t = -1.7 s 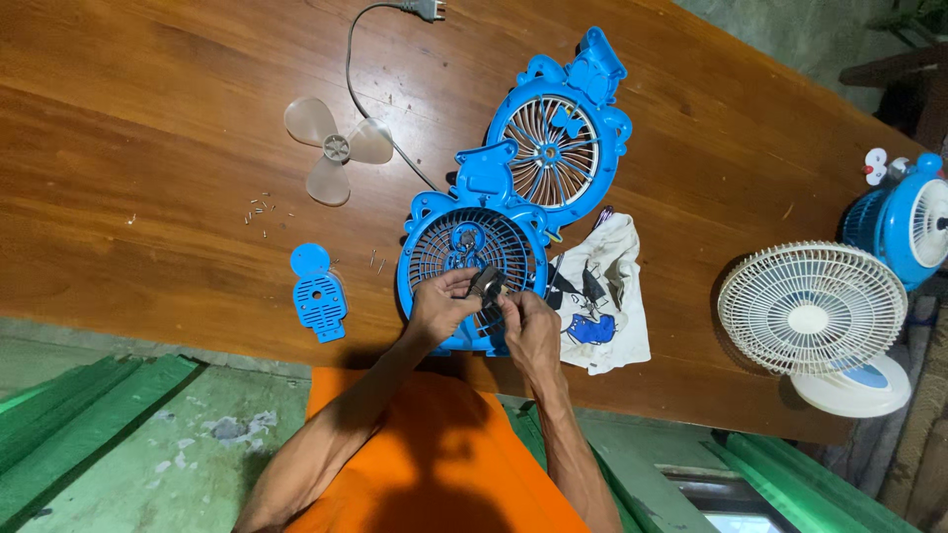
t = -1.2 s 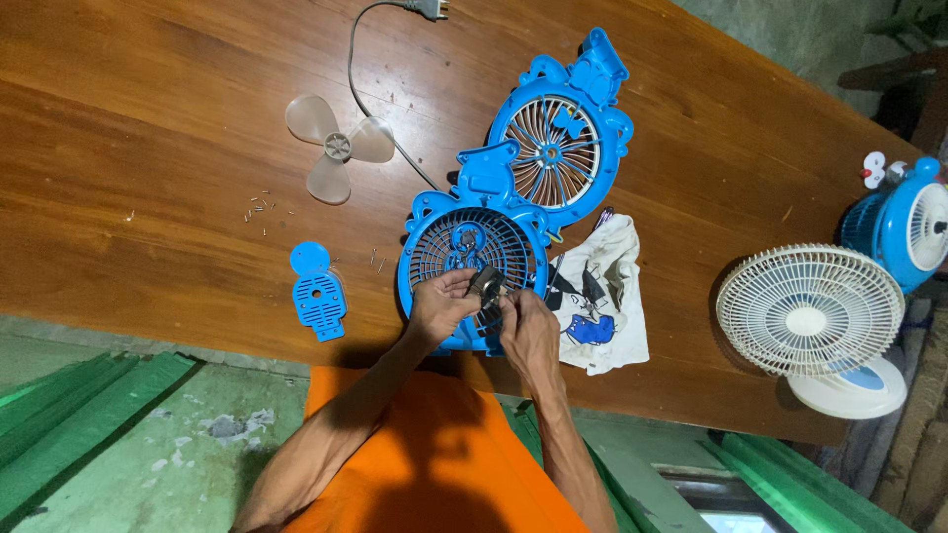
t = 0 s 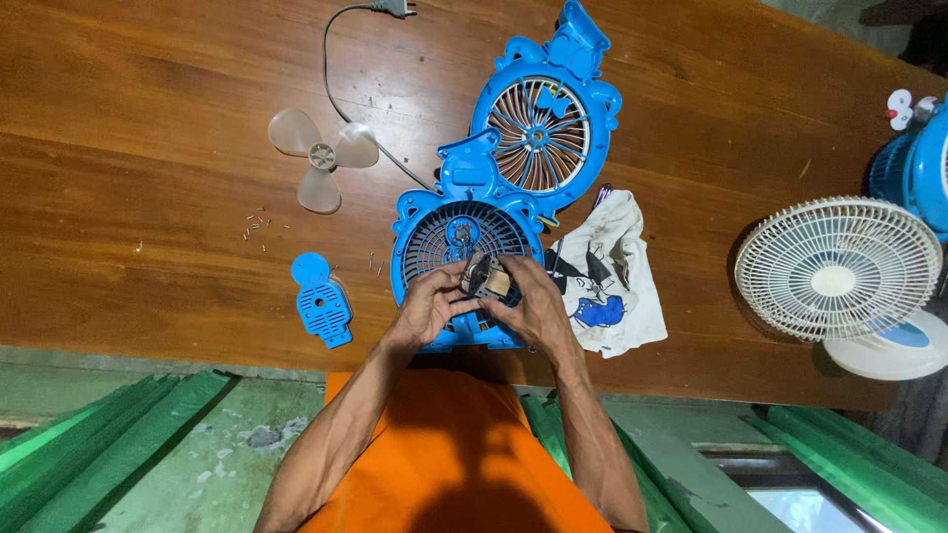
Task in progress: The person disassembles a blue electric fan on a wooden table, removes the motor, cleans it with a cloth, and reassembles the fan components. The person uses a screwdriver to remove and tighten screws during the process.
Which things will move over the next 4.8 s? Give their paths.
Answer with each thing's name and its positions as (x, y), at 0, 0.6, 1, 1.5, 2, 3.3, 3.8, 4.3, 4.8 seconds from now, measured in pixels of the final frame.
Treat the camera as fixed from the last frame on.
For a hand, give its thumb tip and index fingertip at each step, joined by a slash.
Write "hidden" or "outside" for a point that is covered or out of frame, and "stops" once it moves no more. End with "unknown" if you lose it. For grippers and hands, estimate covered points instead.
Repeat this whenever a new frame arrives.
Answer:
left hand: (454, 278)/(473, 264) (480, 285)/(480, 266) (476, 288)/(476, 266) (474, 285)/(476, 268) (475, 291)/(472, 268) (480, 295)/(463, 266) stops
right hand: (485, 304)/(501, 256) (487, 305)/(502, 257) (485, 305)/(502, 260) (485, 304)/(500, 259) (486, 309)/(500, 260) (499, 297)/(500, 303) stops

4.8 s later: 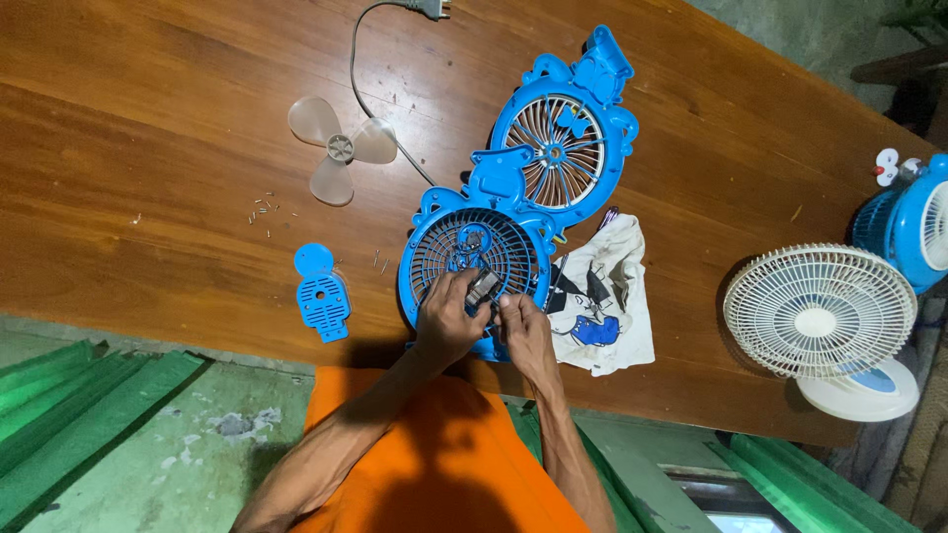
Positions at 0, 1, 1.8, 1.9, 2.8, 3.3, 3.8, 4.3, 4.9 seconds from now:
right hand: (501, 302)/(499, 313) (504, 301)/(498, 314) (518, 286)/(507, 276) (511, 284)/(501, 267) (517, 286)/(503, 272) (509, 282)/(492, 275) (508, 281)/(505, 269) (494, 298)/(507, 308) (499, 295)/(507, 311)

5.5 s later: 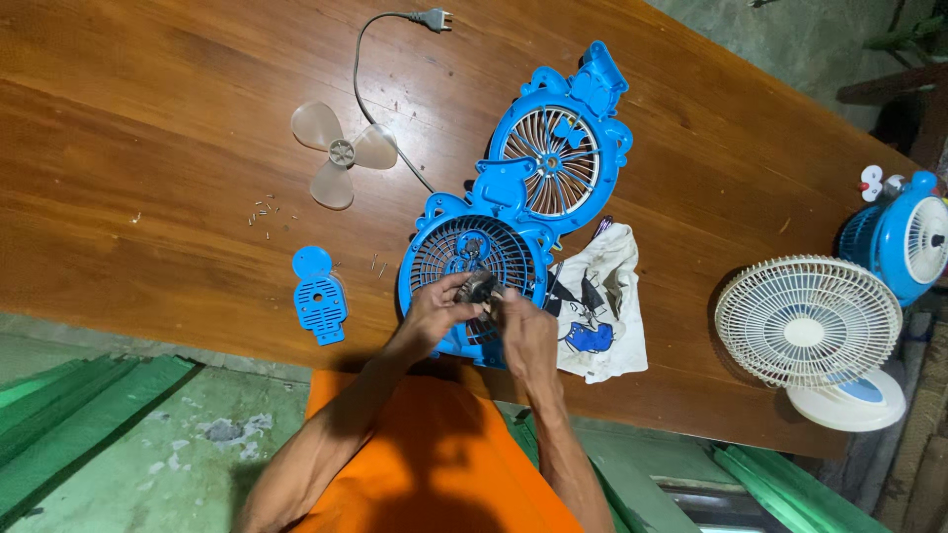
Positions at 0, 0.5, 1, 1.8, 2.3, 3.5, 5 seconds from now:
left hand: (477, 310)/(479, 276) (464, 298)/(476, 275) (464, 293)/(476, 280) (453, 273)/(470, 275) (454, 277)/(472, 274) (455, 278)/(472, 272) (466, 291)/(478, 277)
right hand: (508, 294)/(501, 310) (489, 305)/(501, 291) (489, 305)/(501, 286) (493, 307)/(503, 284) (493, 310)/(501, 286) (491, 309)/(501, 284) (501, 297)/(503, 294)

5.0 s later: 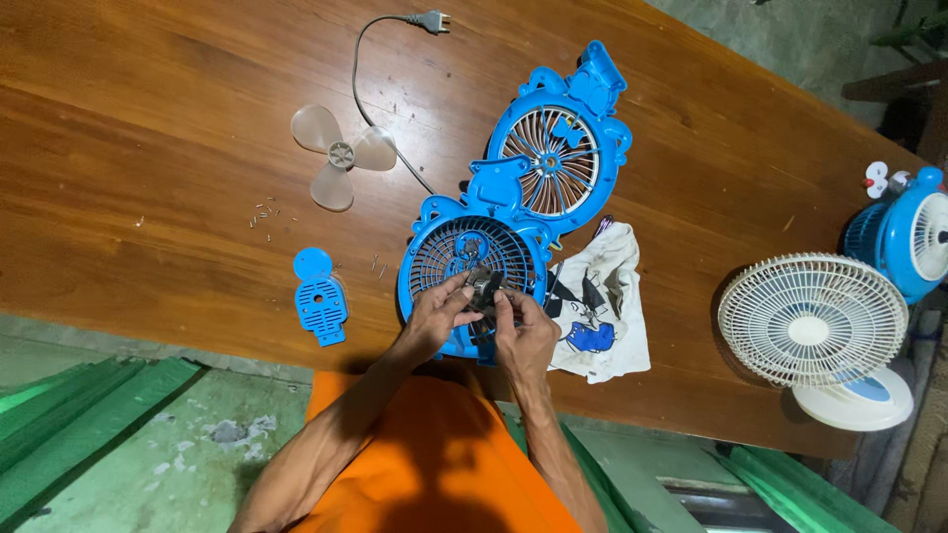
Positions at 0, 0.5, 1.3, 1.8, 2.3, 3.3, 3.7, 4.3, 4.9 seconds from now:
left hand: (467, 289)/(480, 275) (466, 288)/(482, 277) (469, 289)/(489, 282) (465, 288)/(484, 276) (465, 289)/(484, 276) (477, 304)/(487, 279) (482, 312)/(488, 281) (486, 319)/(482, 289) (489, 307)/(479, 274)
right hand: (502, 295)/(504, 292) (509, 299)/(508, 287) (507, 317)/(489, 296) (488, 306)/(511, 273) (474, 311)/(497, 269) (498, 282)/(488, 271) (497, 284)/(488, 277) (503, 290)/(504, 278) (498, 304)/(504, 311)

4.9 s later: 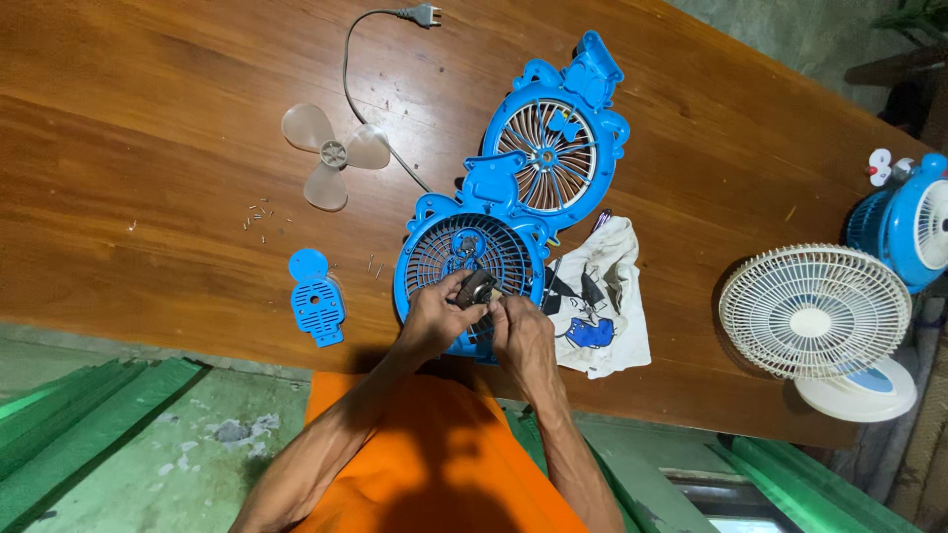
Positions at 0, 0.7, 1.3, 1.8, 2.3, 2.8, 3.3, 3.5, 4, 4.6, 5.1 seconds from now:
left hand: (486, 307)/(476, 273) (479, 308)/(467, 271) (481, 310)/(468, 273) (480, 308)/(468, 272) (481, 308)/(467, 274) (482, 307)/(464, 273) (483, 307)/(462, 272) (482, 310)/(462, 273) (464, 299)/(462, 271) (463, 287)/(465, 274) (466, 274)/(468, 261)
right hand: (495, 304)/(502, 310) (496, 308)/(500, 311) (500, 306)/(490, 322) (497, 308)/(490, 318) (503, 301)/(490, 321) (499, 302)/(491, 319) (497, 298)/(493, 316) (496, 297)/(491, 318) (513, 295)/(510, 298) (484, 297)/(482, 285) (479, 296)/(477, 289)

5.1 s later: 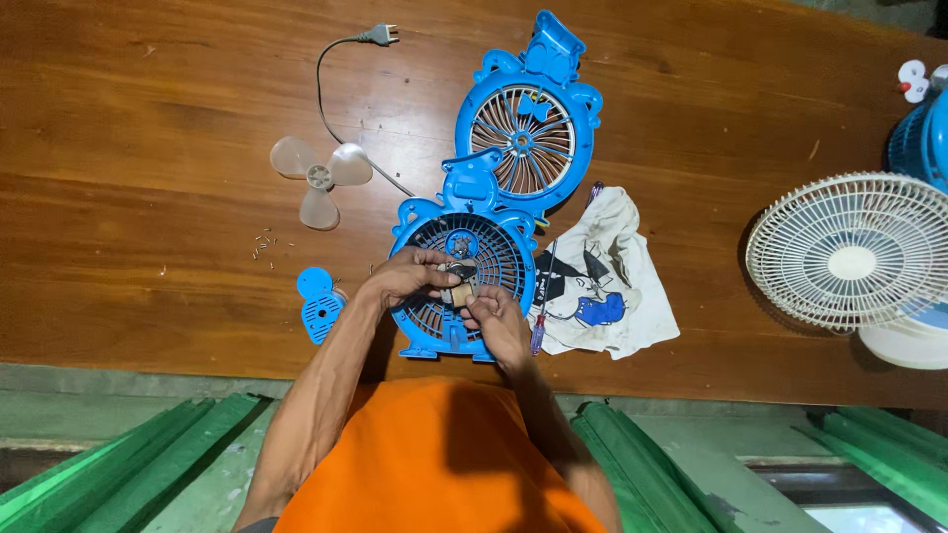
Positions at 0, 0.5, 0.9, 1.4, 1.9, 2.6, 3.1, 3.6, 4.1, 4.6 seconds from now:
left hand: (455, 278)/(459, 266) (451, 288)/(446, 267) (459, 291)/(455, 270) (465, 290)/(457, 265) (455, 287)/(451, 264) (458, 290)/(452, 271) (457, 296)/(452, 273) (453, 308)/(458, 285) (447, 310)/(457, 276) (442, 306)/(453, 271)
right hand: (472, 298)/(472, 291) (463, 305)/(465, 304) (467, 311)/(466, 309) (472, 314)/(472, 312) (472, 316)/(475, 324) (477, 303)/(470, 313) (477, 296)/(467, 301) (489, 275)/(466, 281) (480, 280)/(464, 285) (487, 283)/(475, 280)

